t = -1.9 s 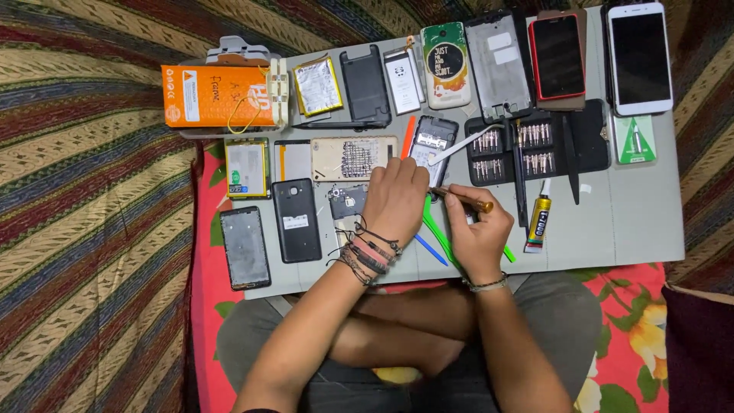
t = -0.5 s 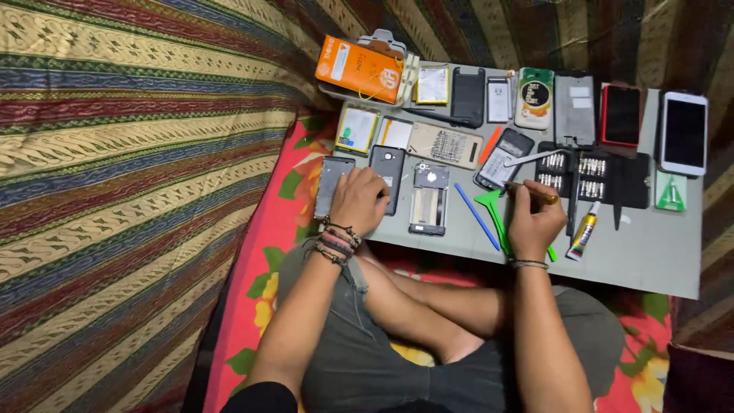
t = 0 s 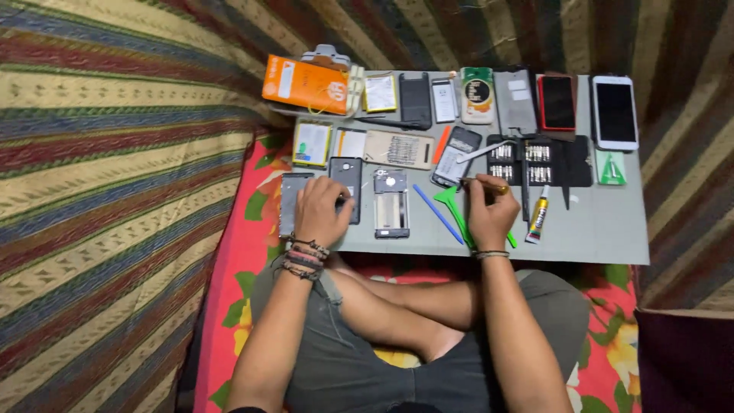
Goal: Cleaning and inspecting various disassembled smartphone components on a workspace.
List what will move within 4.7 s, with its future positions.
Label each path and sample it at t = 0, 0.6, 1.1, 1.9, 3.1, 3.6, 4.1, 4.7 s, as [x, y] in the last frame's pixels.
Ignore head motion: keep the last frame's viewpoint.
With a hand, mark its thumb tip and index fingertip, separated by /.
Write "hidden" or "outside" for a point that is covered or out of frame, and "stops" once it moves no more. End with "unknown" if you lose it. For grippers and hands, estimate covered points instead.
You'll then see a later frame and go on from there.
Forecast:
left hand: [350, 204]/[345, 200] [437, 180]/[438, 174] [439, 181]/[440, 180] [444, 172]/[436, 178] [442, 177]/[437, 176] [445, 177]/[437, 177] [398, 155]/[396, 162] [333, 206]/[331, 205]

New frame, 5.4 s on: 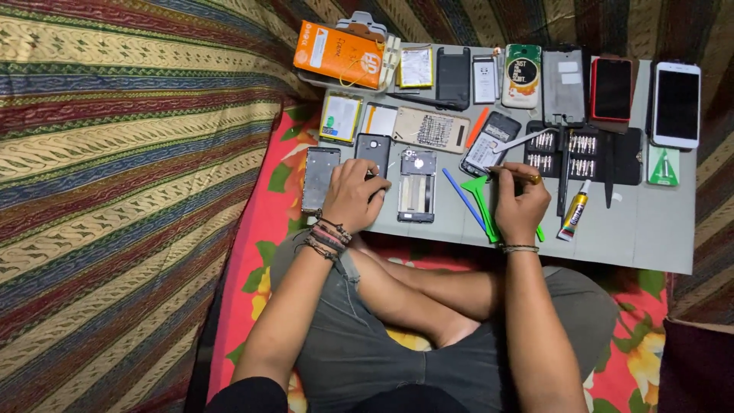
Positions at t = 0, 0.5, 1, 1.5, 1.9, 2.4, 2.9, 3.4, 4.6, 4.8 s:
gold precision screwdriver: [516, 173] [520, 175] [518, 175] [517, 175] [523, 174] [522, 173] [508, 170] [507, 166] [515, 216] [565, 226]
left hand: [382, 191]/[385, 188] [389, 189]/[394, 188] [390, 193]/[393, 190] [477, 171]/[483, 162] [469, 170]/[476, 163] [472, 164]/[477, 160] [467, 171]/[470, 148] [467, 174]/[470, 150] [470, 177]/[473, 160] [503, 185]/[496, 174]
right hand: [503, 171]/[505, 167] [508, 172]/[507, 169] [506, 171]/[506, 168] [506, 171]/[505, 169] [515, 168]/[511, 168] [511, 167]/[509, 168] [498, 169]/[499, 164] [495, 167]/[496, 158] [502, 205]/[504, 196] [555, 216]/[558, 207]

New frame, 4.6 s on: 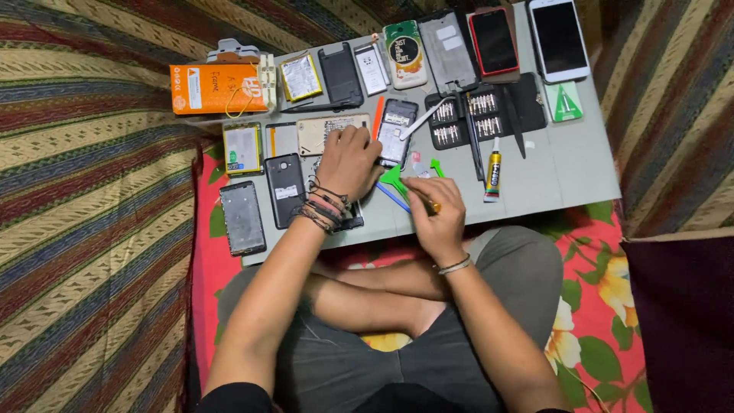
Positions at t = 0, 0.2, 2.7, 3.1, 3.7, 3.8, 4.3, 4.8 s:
gold precision screwdriver: [422, 198] [470, 193] [428, 212] [400, 220] [333, 236] [320, 236] [318, 240] [349, 241]
left hand: [380, 169]/[373, 153] [410, 168]/[398, 160] unknown
right hand: [407, 191]/[404, 182] [458, 187]/[458, 177] [421, 209]/[419, 195] [389, 217]/[388, 201] [323, 231]/[314, 220] [310, 234]/[304, 224] [308, 238]/[304, 233] [339, 237]/[336, 232]

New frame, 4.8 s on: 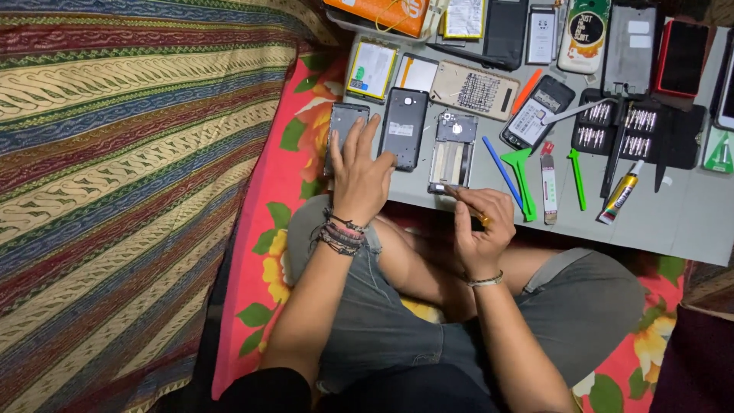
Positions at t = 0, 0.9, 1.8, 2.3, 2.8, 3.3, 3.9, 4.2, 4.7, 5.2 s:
gold precision screwdriver: [469, 206] [434, 168] [433, 166] [437, 166] [435, 167] [434, 167] [437, 169] [444, 170] stops
left hand: [391, 164]/[389, 165] [379, 160]/[380, 151] [383, 160]/[383, 155] [387, 161]/[384, 157] [388, 161]/[386, 156] [389, 162]/[386, 158] [391, 162]/[387, 157] [393, 161]/[389, 158] [393, 155]/[395, 148] [395, 161]/[398, 156]
right hand: [460, 199]/[460, 193] [426, 163]/[426, 160] [425, 161]/[426, 158] [429, 160]/[431, 156] [426, 162]/[427, 157] [426, 162]/[427, 156] [427, 165]/[428, 160] [435, 164]/[436, 161] [439, 166]/[443, 163] [441, 165]/[442, 161]

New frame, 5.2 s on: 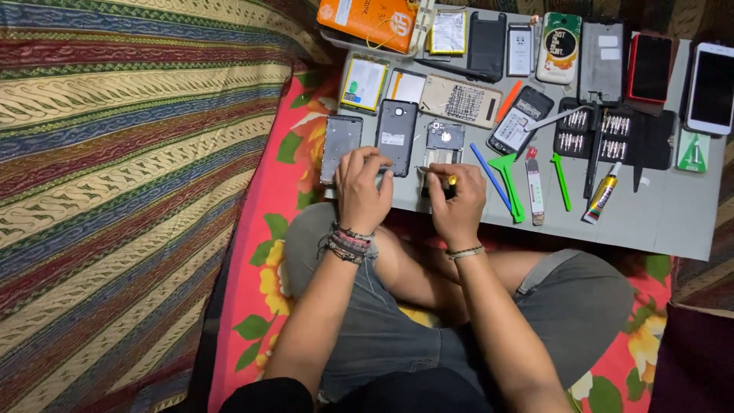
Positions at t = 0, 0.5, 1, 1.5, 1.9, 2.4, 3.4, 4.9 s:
gold precision screwdriver: [439, 176] [435, 173] [430, 172] [428, 171] [428, 172] [429, 172] [426, 168] [434, 178]
left hand: [390, 170]/[392, 165] [389, 171]/[390, 167] [390, 171]/[391, 166] [390, 172]/[391, 166] [389, 171]/[390, 166] [389, 171]/[390, 166] [385, 171]/[386, 165] [418, 190]/[412, 197]
right hand: [433, 173]/[433, 169] [427, 171]/[428, 167] [422, 171]/[422, 166] [421, 171]/[421, 165] [422, 171]/[423, 166] [422, 171]/[423, 166] [418, 168]/[418, 162] [442, 162]/[447, 154]

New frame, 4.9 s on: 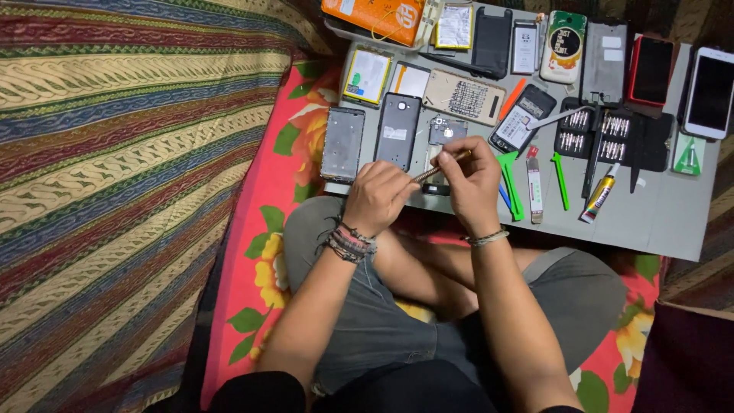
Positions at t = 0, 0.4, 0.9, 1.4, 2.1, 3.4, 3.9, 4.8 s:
gold precision screwdriver: [434, 171] [490, 188] [481, 165] [482, 160] [485, 169] stops
green wide-headed pry tool: [512, 182] [512, 182] [512, 182] [512, 182] [558, 176] [575, 176] stops
blue plastic spudger: [505, 197] [505, 197] [505, 197] [505, 197] [505, 197] [504, 172] stops
silver metal tweezers: [555, 118] [555, 118] [555, 118] [555, 118] [555, 118] [555, 118] [555, 118] [576, 120]
left hand: [418, 183]/[411, 190] [414, 178]/[410, 183] [380, 167]/[386, 160] [391, 169]/[394, 160] [421, 180]/[421, 180] [422, 185]/[422, 184] [422, 182]/[422, 183] [417, 182]/[417, 183]
right hand: [441, 155]/[447, 147] [491, 198]/[489, 186] [466, 194]/[472, 170] [473, 194]/[474, 179] [528, 193]/[533, 186] [478, 211]/[496, 187] [502, 191]/[521, 169] [568, 111]/[570, 108]

